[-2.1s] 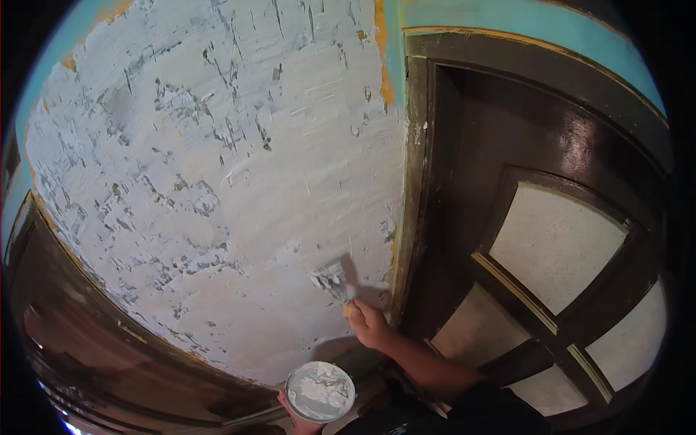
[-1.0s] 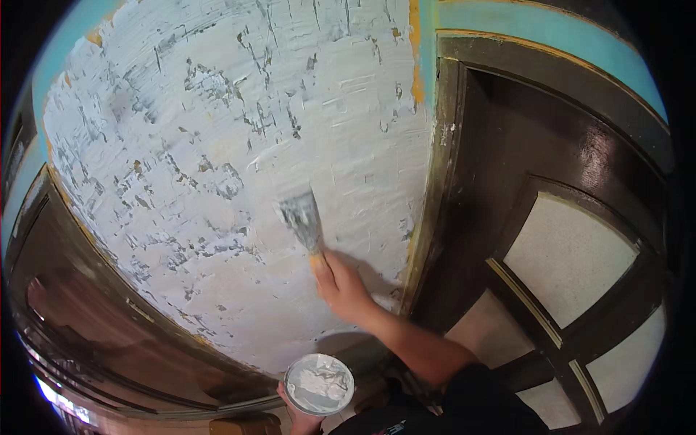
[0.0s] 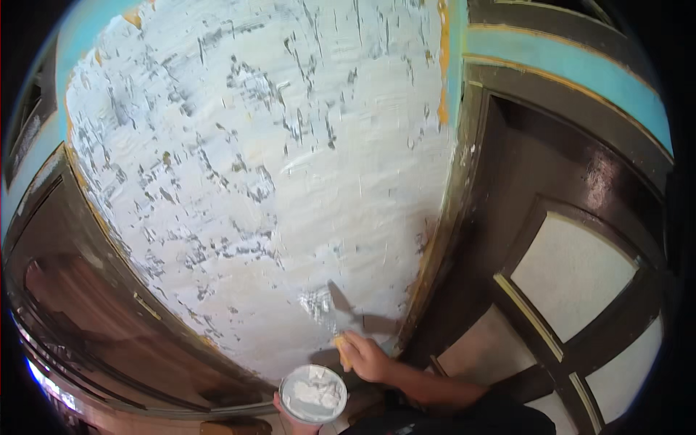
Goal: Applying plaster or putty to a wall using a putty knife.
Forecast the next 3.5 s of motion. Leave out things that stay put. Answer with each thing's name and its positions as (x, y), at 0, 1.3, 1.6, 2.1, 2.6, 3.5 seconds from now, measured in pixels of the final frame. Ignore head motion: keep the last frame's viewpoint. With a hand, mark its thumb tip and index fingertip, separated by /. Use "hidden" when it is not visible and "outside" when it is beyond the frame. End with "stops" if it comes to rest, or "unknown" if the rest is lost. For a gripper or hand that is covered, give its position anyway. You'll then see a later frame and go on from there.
putty knife with yellow handle: (329, 324) (326, 306) (311, 255) (333, 307) (354, 307) (323, 243)
round tub of white putty: (313, 394) (317, 392) (322, 393) (311, 389) (309, 368) (311, 378)
left hand: (268, 397)/(298, 375) (273, 390)/(306, 369) (279, 390)/(313, 371) (272, 386)/(304, 365) (266, 366)/(303, 339) (265, 375)/(301, 350)
right hand: (335, 339)/(329, 339) (327, 320)/(325, 316) (319, 293)/(319, 291) (340, 318)/(340, 317) (365, 320)/(363, 326) (344, 266)/(342, 271)

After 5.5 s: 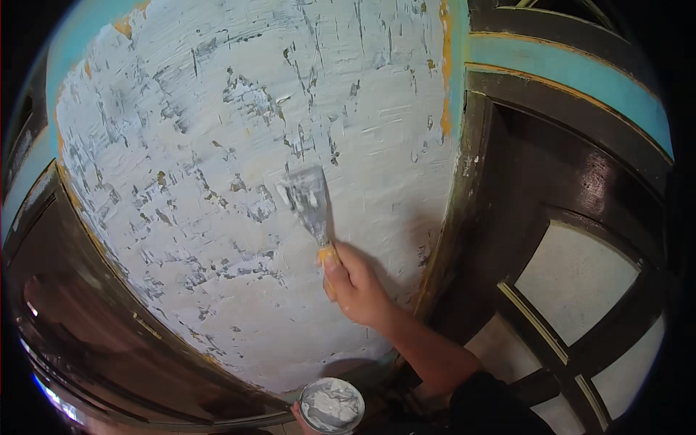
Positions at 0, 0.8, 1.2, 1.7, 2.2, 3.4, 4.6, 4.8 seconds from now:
putty knife with yellow handle: (319, 232) (320, 251) (315, 287) (316, 247) (309, 252) (322, 320) (339, 295) (339, 299)
left hand: (330, 411)/(313, 389) (295, 403)/(323, 390) (288, 404)/(318, 388) (291, 403)/(321, 386) (293, 401)/(322, 385) (288, 404)/(316, 386) (292, 400)/(322, 383) (294, 401)/(323, 384)
right hand: (326, 273)/(326, 281) (331, 284)/(320, 288) (331, 319)/(318, 317) (327, 292)/(312, 288) (319, 295)/(304, 290) (332, 338)/(316, 330) (350, 317)/(335, 312) (353, 325)/(334, 316)

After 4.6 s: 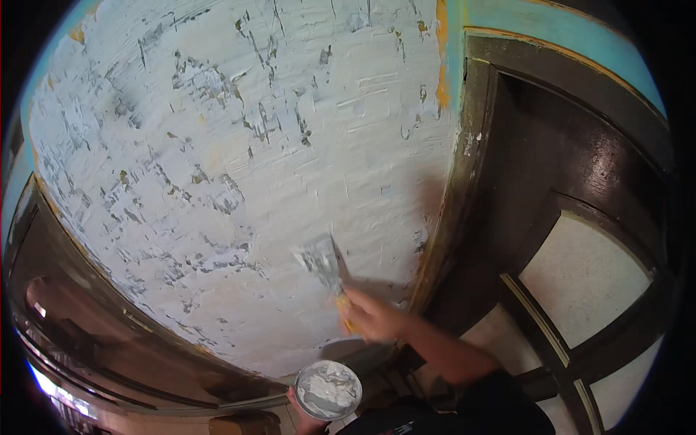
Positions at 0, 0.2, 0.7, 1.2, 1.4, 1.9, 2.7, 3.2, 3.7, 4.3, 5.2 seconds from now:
putty knife with yellow handle: (334, 284) (333, 290) (345, 249) (358, 204) (382, 269) (396, 270) (395, 205) (422, 194) (430, 190) (419, 274) (396, 323)
round tub of white putty: (328, 390) (331, 391) (336, 389) (341, 388) (342, 387) (345, 385) (352, 384) (356, 384) (353, 385) (350, 386) (341, 345)
right hand: (344, 308)/(330, 301) (346, 318)/(327, 307) (359, 290)/(341, 287) (372, 254)/(355, 253) (387, 290)/(373, 290) (398, 282)/(383, 284) (408, 248)/(391, 249) (433, 230)/(412, 236) (442, 224)/(422, 233) (423, 294)/(417, 303) (419, 332)/(413, 315)

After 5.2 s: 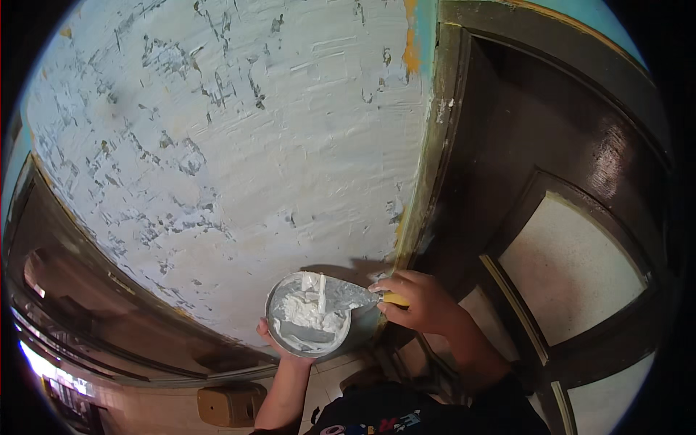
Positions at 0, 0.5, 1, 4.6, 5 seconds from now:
putty knife with yellow handle: (359, 296) (345, 288) (344, 302) (310, 307) (310, 316)
round tub of white putty: (308, 315) (311, 325) (301, 331) hidden (311, 332)
left hand: (257, 318)/(293, 285) (256, 330)/(292, 295) (254, 347)/(280, 303) unknown
right hand: (383, 307)/(377, 288) (367, 296)/(353, 281) (377, 296)/(360, 288) (341, 315)/(326, 308) (342, 321)/(337, 318)

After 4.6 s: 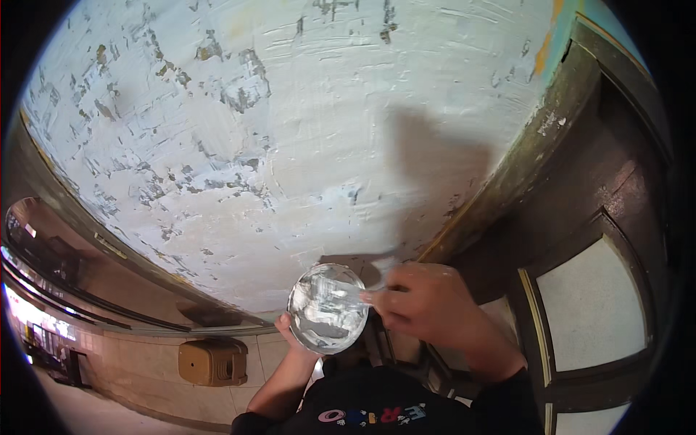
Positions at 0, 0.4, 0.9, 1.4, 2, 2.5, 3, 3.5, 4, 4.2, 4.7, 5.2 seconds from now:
putty knife with yellow handle: (350, 296) (348, 306) (353, 306) (356, 301) (362, 302) (360, 306) (357, 296) (353, 318) (355, 325) (357, 325) (359, 314) (334, 330)
round tub of white putty: hidden (335, 317) (338, 319) (346, 320) (339, 316) (339, 313) (334, 305) (338, 309) (346, 318) (347, 320) (334, 323) (313, 318)
right hand: (385, 310)/(370, 299) (385, 317)/(379, 312) (386, 317)/(386, 310) (382, 308)/(386, 301) (388, 315)/(386, 308) (378, 330)/(376, 322) (383, 318)/(380, 312) (378, 329)/(365, 322) (380, 334)/(367, 328) (377, 332)/(365, 326) (377, 329)/(372, 309) (362, 332)/(356, 326)

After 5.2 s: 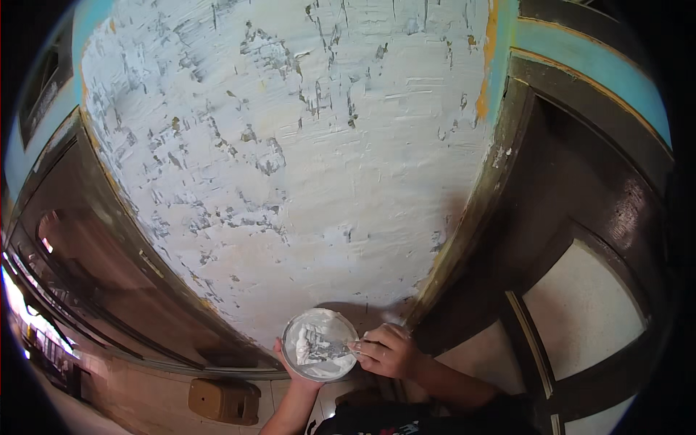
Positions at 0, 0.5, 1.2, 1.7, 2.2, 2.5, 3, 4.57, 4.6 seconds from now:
putty knife with yellow handle: (335, 348) (312, 364) (303, 280) (288, 205) (285, 200) (285, 204) (287, 213) (327, 329) (328, 329)
round tub of white putty: (320, 345) (297, 351) (306, 350) (299, 360) (306, 359) (304, 360) (302, 360) (300, 345) (302, 343)
left hand: (275, 338)/(307, 317) (252, 347)/(282, 324) (260, 342)/(298, 322) (258, 352)/(292, 334) (266, 349)/(302, 335) (265, 349)/(299, 337) (263, 349)/(299, 335) (251, 334)/(290, 314) (251, 333)/(292, 313)
right hand: (361, 352)/(353, 343) (335, 365)/(326, 352) (324, 303)/(321, 284) (290, 232)/(274, 208) (285, 213)/(272, 192) (286, 211)/(274, 197) (294, 218)/(278, 205) (344, 345)/(331, 323) (347, 345)/(335, 324)

